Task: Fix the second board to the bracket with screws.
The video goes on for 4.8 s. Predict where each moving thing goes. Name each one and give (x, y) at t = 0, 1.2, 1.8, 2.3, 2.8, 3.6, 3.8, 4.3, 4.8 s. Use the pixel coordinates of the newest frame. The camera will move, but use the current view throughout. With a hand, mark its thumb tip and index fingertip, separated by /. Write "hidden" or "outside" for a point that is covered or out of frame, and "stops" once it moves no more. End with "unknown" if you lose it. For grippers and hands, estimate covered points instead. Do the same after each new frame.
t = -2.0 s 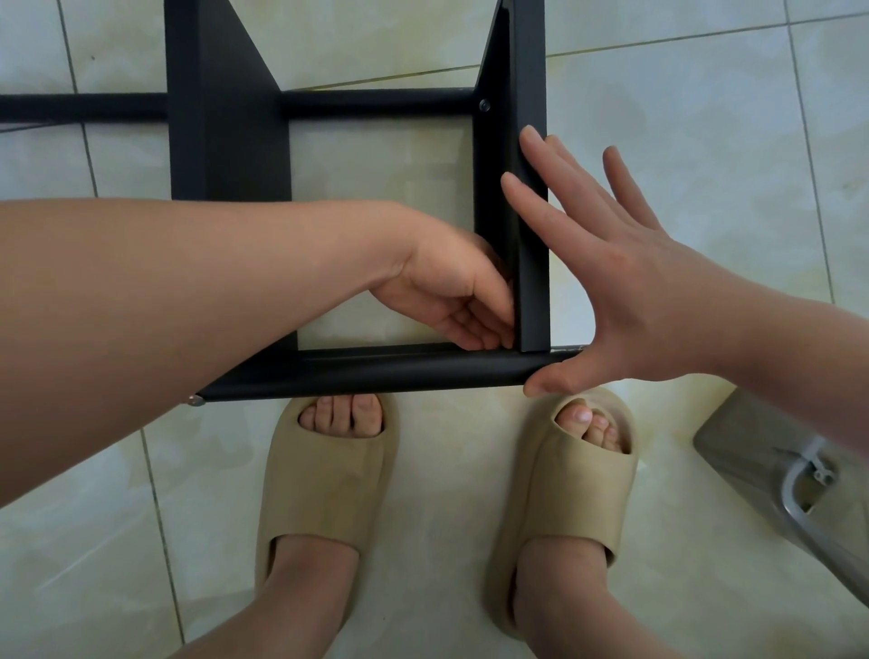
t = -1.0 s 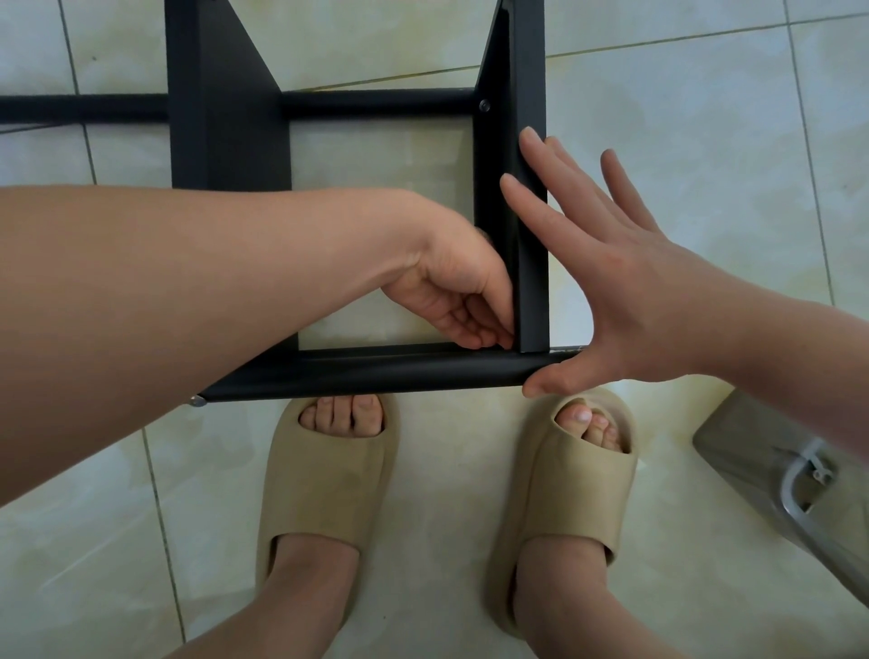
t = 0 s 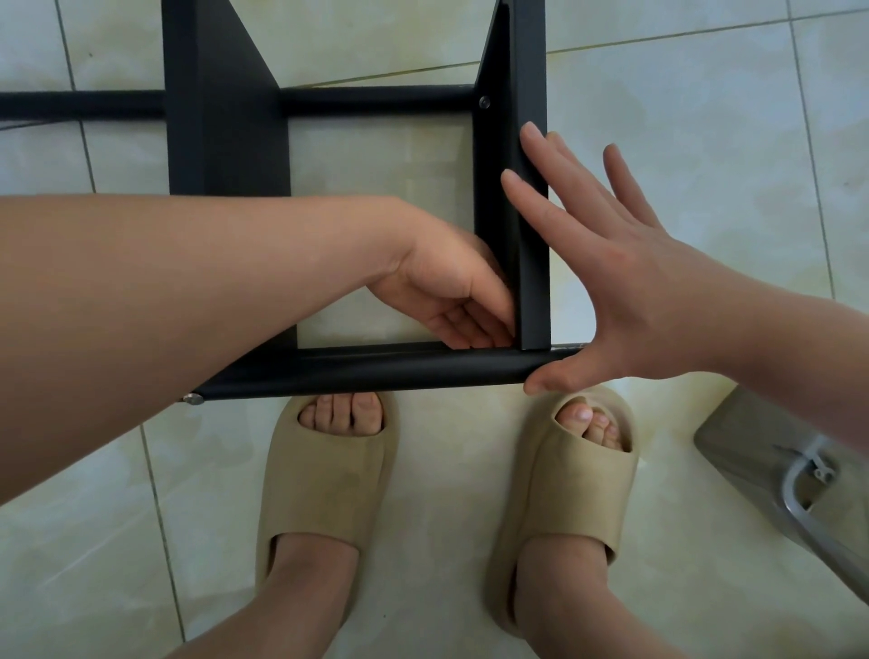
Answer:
left hand: (509, 336)/(520, 345) (502, 339)/(517, 326) (499, 342)/(516, 331) (499, 341)/(512, 328) (501, 343)/(514, 335) stops

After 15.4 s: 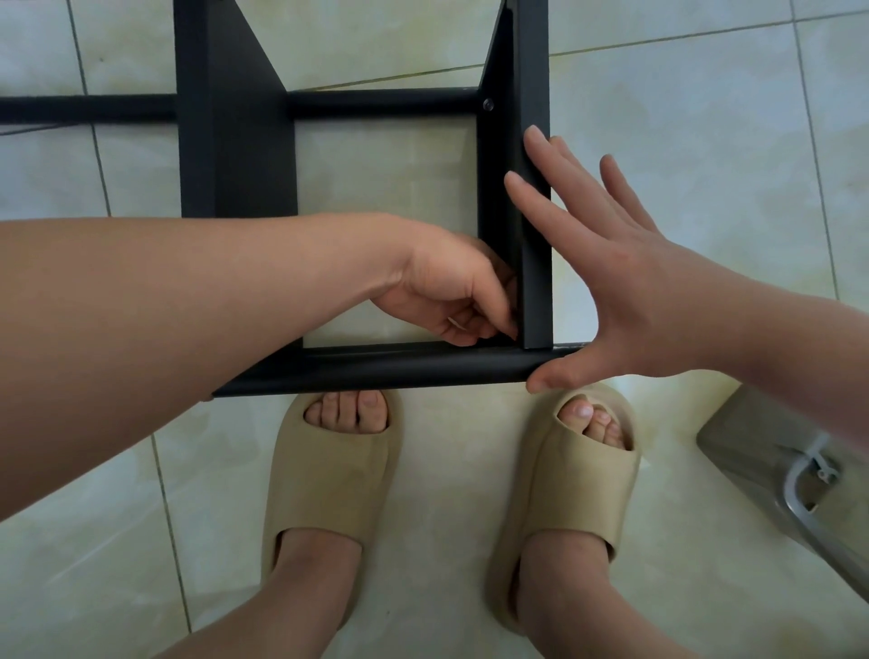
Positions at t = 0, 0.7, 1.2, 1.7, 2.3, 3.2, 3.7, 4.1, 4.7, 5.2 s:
black shelf rack with tube frame: (254, 145) (203, 136) (207, 299) (193, 167) (229, 160) stops
left hand: (504, 340)/(522, 325) (498, 297)/(453, 280) outside/(567, 92) outside unknown
right hand: (518, 382)/(508, 181) (608, 423)/(577, 249) unknown

